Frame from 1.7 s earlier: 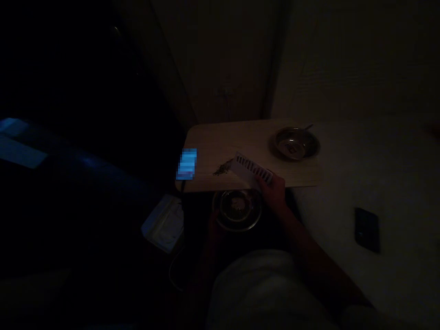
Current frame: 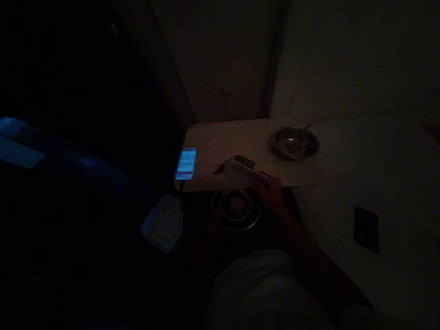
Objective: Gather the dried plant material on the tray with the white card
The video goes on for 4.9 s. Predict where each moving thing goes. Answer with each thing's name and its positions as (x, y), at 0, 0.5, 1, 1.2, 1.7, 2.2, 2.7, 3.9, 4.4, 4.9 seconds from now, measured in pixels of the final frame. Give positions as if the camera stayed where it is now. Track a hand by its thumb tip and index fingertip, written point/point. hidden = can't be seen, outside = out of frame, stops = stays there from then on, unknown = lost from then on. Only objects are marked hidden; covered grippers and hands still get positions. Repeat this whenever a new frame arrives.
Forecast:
white card with black stripes: (245, 174) (241, 178) (236, 182) (239, 182) (233, 175) (235, 173) (217, 169) (243, 173) (260, 170) (257, 174)
right hand: (252, 179)/(250, 174) (249, 183)/(245, 179) (246, 188)/(242, 184) (246, 187)/(245, 183) (241, 181)/(240, 178) (240, 180)/(241, 176) (222, 166)/(223, 168) (250, 174)/(250, 171) (269, 170)/(271, 168) (265, 173)/(266, 172)

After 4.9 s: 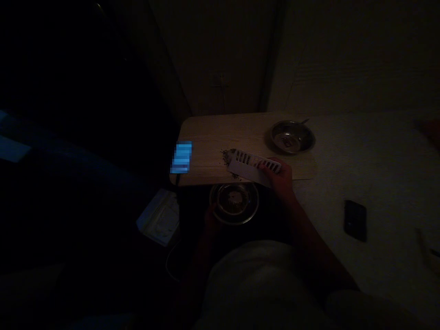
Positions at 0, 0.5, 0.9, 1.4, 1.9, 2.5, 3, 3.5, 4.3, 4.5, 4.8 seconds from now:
right hand: (260, 166)/(262, 165) (259, 169)/(260, 168) (260, 166)/(259, 164) (263, 164)/(263, 163) (261, 165)/(261, 164) (258, 167)/(258, 165) (258, 167)/(257, 166) (255, 169)/(254, 167) (252, 171)/(253, 170) (257, 167)/(258, 165) (260, 164)/(260, 162)

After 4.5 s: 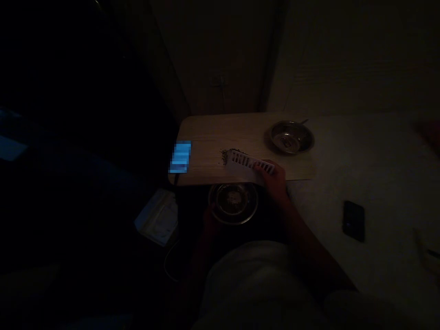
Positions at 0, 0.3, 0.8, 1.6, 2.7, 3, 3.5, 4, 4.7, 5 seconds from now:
white card with black stripes: (249, 165) (252, 163) (249, 163) (244, 168) (242, 172) (239, 173) (234, 171) (232, 177) (244, 168) (250, 164)
right hand: (256, 167)/(257, 165) (260, 164)/(259, 162) (257, 166)/(257, 163) (252, 169)/(251, 166) (248, 172)/(247, 170) (246, 173)/(245, 172) (240, 172)/(239, 170) (239, 178)/(237, 175) (252, 169)/(251, 167) (259, 166)/(258, 164)

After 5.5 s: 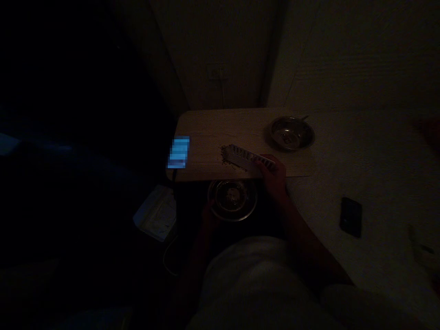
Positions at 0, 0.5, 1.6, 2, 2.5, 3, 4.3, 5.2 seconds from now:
white card with black stripes: (250, 159) (250, 160) (244, 164) (244, 164) (243, 166) (242, 166) (237, 168) (237, 170)
pile of dried plant material: (226, 155) (226, 155) (235, 151) stops
right hand: (258, 162)/(256, 160) (257, 162)/(256, 160) (252, 166)/(251, 163) (251, 166)/(250, 164) (249, 168)/(248, 166) (249, 168)/(248, 166) (245, 169)/(242, 168) (244, 170)/(243, 169)

